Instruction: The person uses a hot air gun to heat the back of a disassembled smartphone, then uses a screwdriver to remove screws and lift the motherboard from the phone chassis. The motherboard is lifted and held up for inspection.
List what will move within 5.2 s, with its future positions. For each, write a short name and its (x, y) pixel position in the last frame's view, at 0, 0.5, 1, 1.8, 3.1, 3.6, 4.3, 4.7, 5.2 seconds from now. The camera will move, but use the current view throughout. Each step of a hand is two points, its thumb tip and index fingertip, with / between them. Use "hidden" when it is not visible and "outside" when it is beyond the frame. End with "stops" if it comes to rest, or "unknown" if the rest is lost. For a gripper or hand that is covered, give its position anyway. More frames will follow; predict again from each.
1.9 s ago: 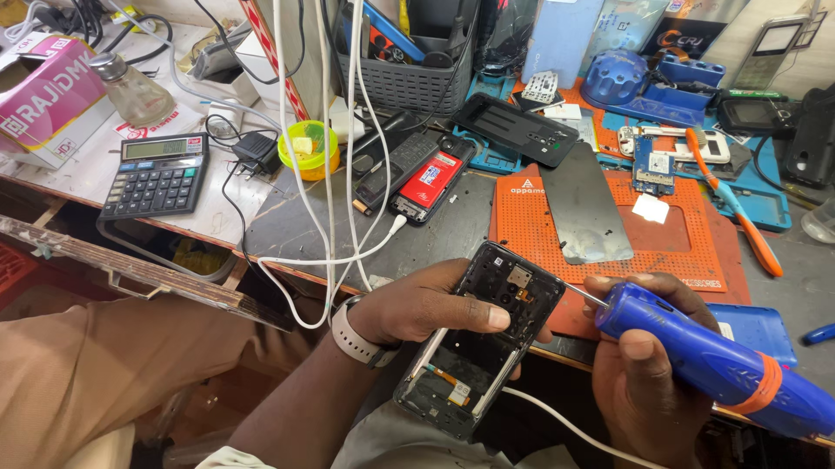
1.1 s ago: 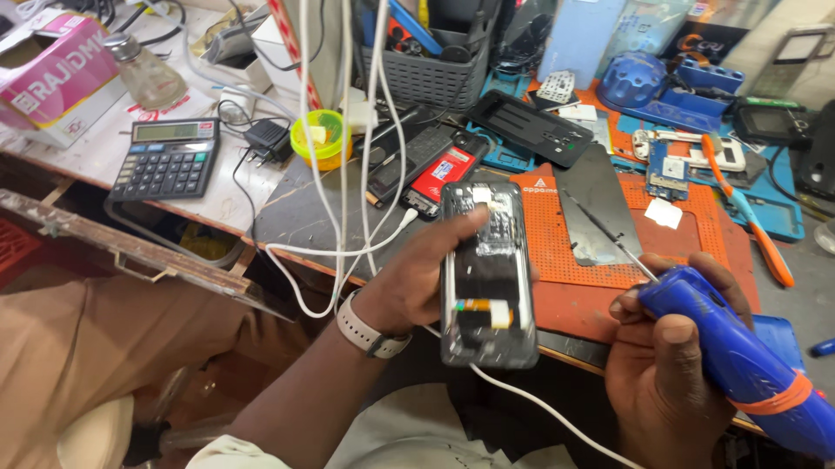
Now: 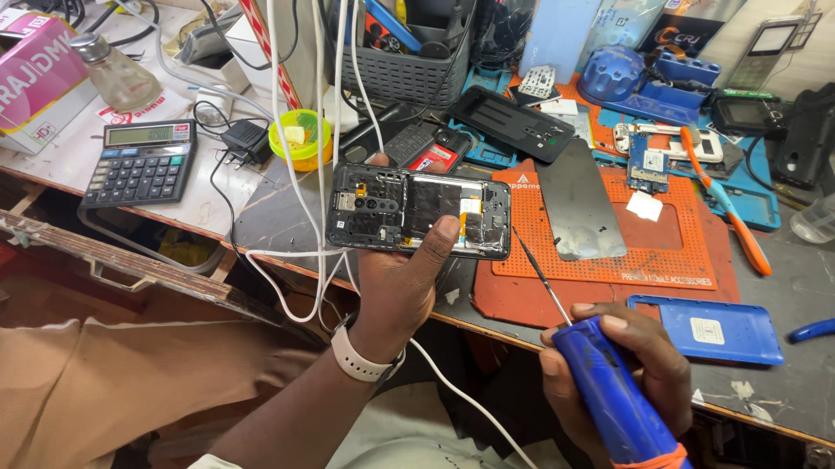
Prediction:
opened black smartphone: (420, 212) (420, 212) (424, 213) (430, 219) (442, 243) (423, 221) stops
blue corded tool with metal tip and orange band: (613, 397) (576, 408) (546, 405) (543, 396) (554, 392) (555, 416) (544, 416) stops
left hand: (447, 228)/(388, 162) (439, 230)/(383, 165) (427, 227)/(390, 169) (430, 236)/(395, 171) (446, 262)/(412, 182) (437, 249)/(377, 171) (430, 248)/(389, 177) stops
right hand: (549, 346)/(612, 320) (519, 352)/(593, 338) (498, 345)/(557, 334) (498, 337)/(554, 321) (521, 328)/(580, 325) (506, 356)/(576, 356) (495, 362)/(561, 357) stops

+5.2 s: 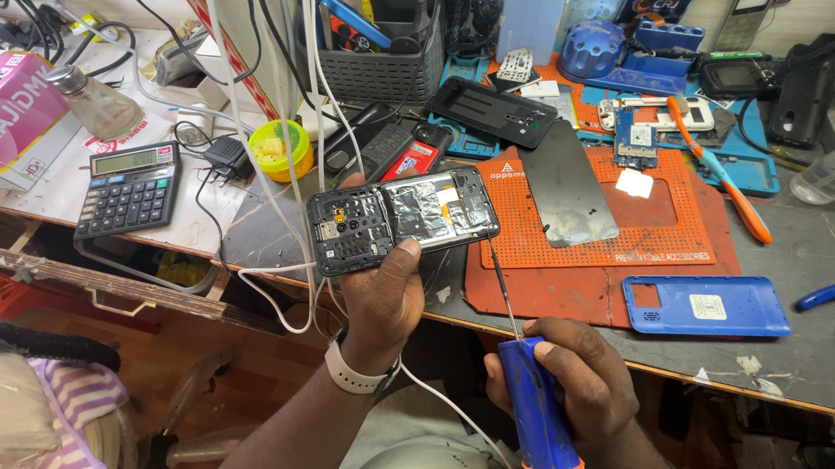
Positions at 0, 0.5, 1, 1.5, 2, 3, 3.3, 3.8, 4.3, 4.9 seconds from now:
opened black smartphone: (403, 221) (404, 221) (403, 220) (402, 218) (401, 214) (409, 214) (410, 215) (413, 215) (416, 218) (423, 221)
blue corded tool with metal tip and orange band: (536, 408) (535, 408) (537, 407) (537, 408) (537, 408) (542, 405) (544, 405) (546, 403) (550, 401) (553, 397)
left hand: (412, 248)/(363, 178) (410, 247)/(365, 179) (410, 247)/(364, 177) (400, 240)/(367, 174) (383, 229)/(366, 173) (389, 227)/(378, 170) (389, 228)/(378, 171) (393, 230)/(382, 172) (392, 225)/(386, 176) (396, 231)/(395, 176)
right hand: (487, 356)/(546, 347) (485, 356)/(543, 344) (485, 353)/(543, 344) (488, 352)/(544, 342) (488, 352)/(544, 341) (491, 348)/(551, 337) (493, 346)/(555, 336) (494, 342)/(557, 335) (499, 335)/(565, 330) (500, 335)/(567, 327)

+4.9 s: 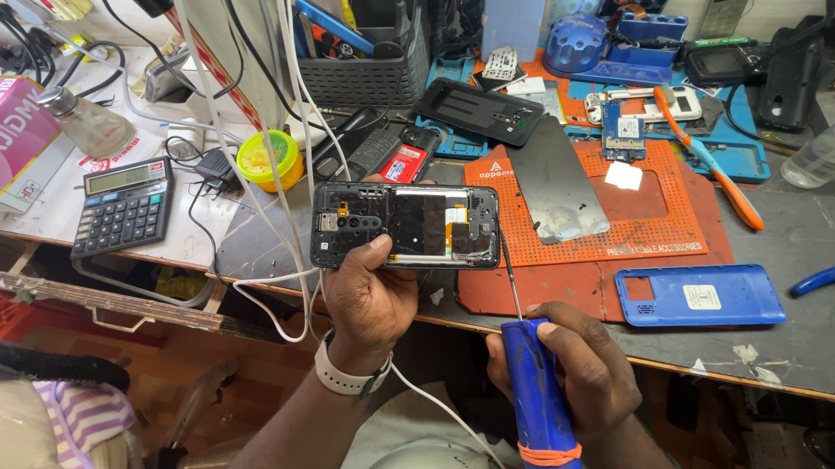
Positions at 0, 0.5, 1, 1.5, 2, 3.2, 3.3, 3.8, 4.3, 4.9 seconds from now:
opened black smartphone: (406, 227) (405, 227) (405, 227) (406, 227) (417, 232) (450, 270) (451, 271) (455, 282) (437, 263) (295, 374)
blue corded tool with metal tip and orange band: (539, 395) (538, 397) (538, 397) (538, 396) (541, 393) (624, 396) (620, 394) (605, 395) (771, 381) (537, 148)
left hand: (379, 237)/(375, 184) (379, 240)/(379, 195) (379, 242)/(381, 191) (381, 240)/(381, 191) (388, 243)/(397, 200) (440, 255)/(435, 209) (442, 252)/(434, 207) (453, 265)/(458, 223) (427, 242)/(425, 205) (245, 360)/(275, 308)
right hand: (487, 336)/(548, 324) (488, 336)/(547, 327) (487, 333)/(545, 325) (487, 335)/(548, 326) (500, 327)/(550, 320) (548, 366)/(615, 323) (545, 363)/(611, 319) (528, 361)/(591, 319) (674, 304)/(761, 264) (414, 173)/(417, 101)

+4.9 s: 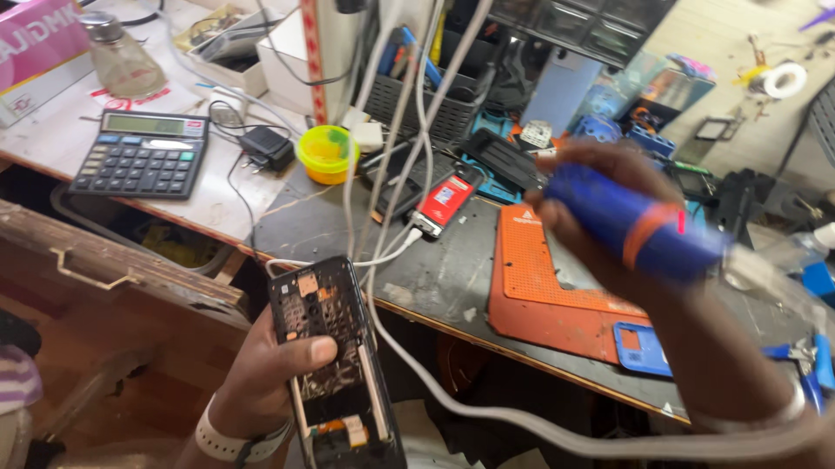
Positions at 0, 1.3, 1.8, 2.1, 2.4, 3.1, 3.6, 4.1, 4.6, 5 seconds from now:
opened black smartphone: (334, 371) (361, 396) (565, 438) (582, 375) (590, 301) (602, 297) stops
blue corded tool with metal tip and orange band: (620, 219) (494, 70) (521, 80) stops
left hand: (327, 344)/(349, 300) (358, 371)/(380, 332) (604, 426)/(609, 401) (605, 346)/(604, 333) (612, 287)/(604, 260) (369, 136)/(369, 131) (472, 99)/(458, 59) (462, 80)/(443, 69) (478, 88)/(452, 68) (457, 74)/(443, 62)
right hand: (544, 213)/(562, 158) (490, 97)/(531, 43) (575, 283)/(609, 258) (666, 259)/(673, 256) (625, 230)/(635, 219) (642, 224)/(649, 209) (660, 220)/(660, 209) (651, 232)/(657, 216) (647, 237)/(655, 218) (645, 236)/(655, 223)

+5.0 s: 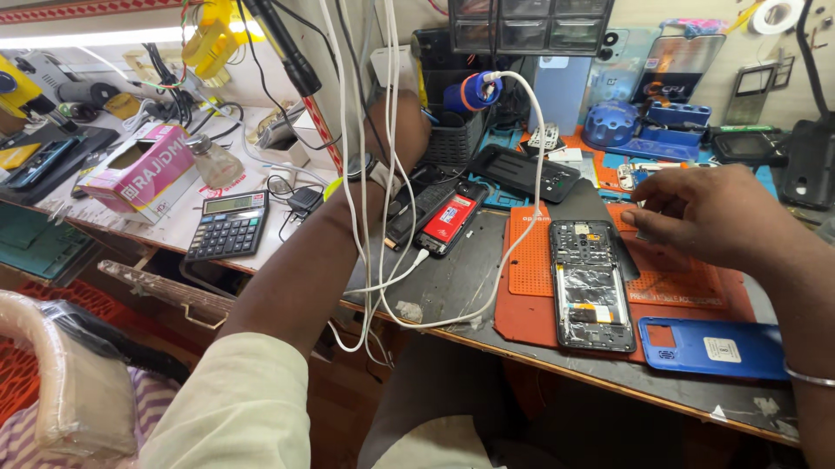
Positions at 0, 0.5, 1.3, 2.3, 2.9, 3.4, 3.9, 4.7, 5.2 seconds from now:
blue phone back cover: (715, 348) (715, 348) (715, 348) (715, 348) (677, 242) (615, 186) stops
silver precision screwdriver: hidden hidden (659, 195) (677, 165) (755, 138) (644, 177) (632, 187) (617, 190) (611, 192)
left hand: (425, 113)/(412, 107) (305, 163)/(298, 162) (633, 177)/(625, 181) (575, 243)/(585, 224) (669, 275)/(661, 221) (579, 216)/(564, 205) (577, 231)/(576, 223) stops
right hand: (630, 220)/(646, 204) (632, 221)/(645, 195) (647, 220)/(649, 215) (662, 168)/(677, 135) (754, 131)/(802, 102) (635, 189)/(650, 134) (624, 196)/(642, 150) (611, 203)/(621, 156) (601, 197)/(607, 156)

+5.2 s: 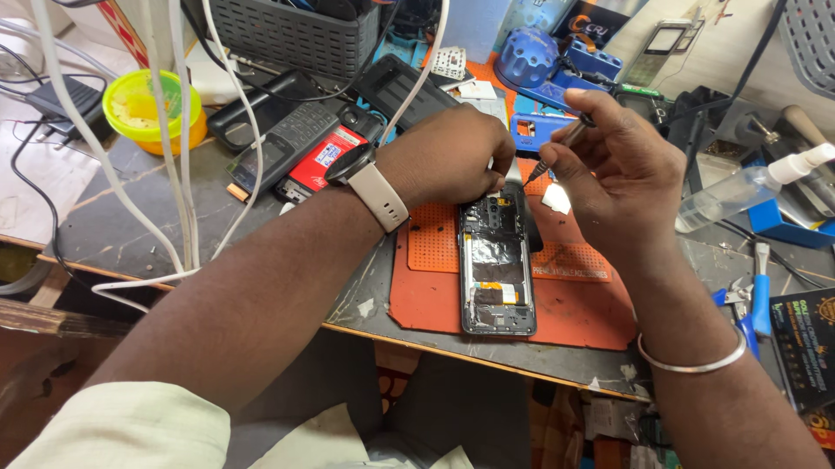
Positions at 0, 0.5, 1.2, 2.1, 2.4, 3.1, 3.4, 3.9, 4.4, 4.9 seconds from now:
silver precision screwdriver: (560, 149) (557, 146) (558, 146) (568, 144) (587, 131) (552, 146) (535, 144) (527, 147) (530, 144) (534, 139)
left hand: (498, 188)/(495, 176) (499, 180)/(497, 171) (497, 166)/(497, 157) (495, 156)/(500, 152) (507, 186)/(513, 166) (448, 186)/(436, 167) (441, 193)/(432, 176) (438, 202)/(430, 180) (434, 178)/(433, 158) (474, 164)/(465, 136)
right hand: (544, 152)/(568, 96) (543, 156)/(568, 87) (539, 163)/(579, 82) (552, 164)/(601, 83) (565, 151)/(637, 77) (531, 167)/(580, 95) (513, 169)/(546, 99) (516, 161)/(540, 94) (524, 158)/(547, 88) (523, 163)/(554, 81)

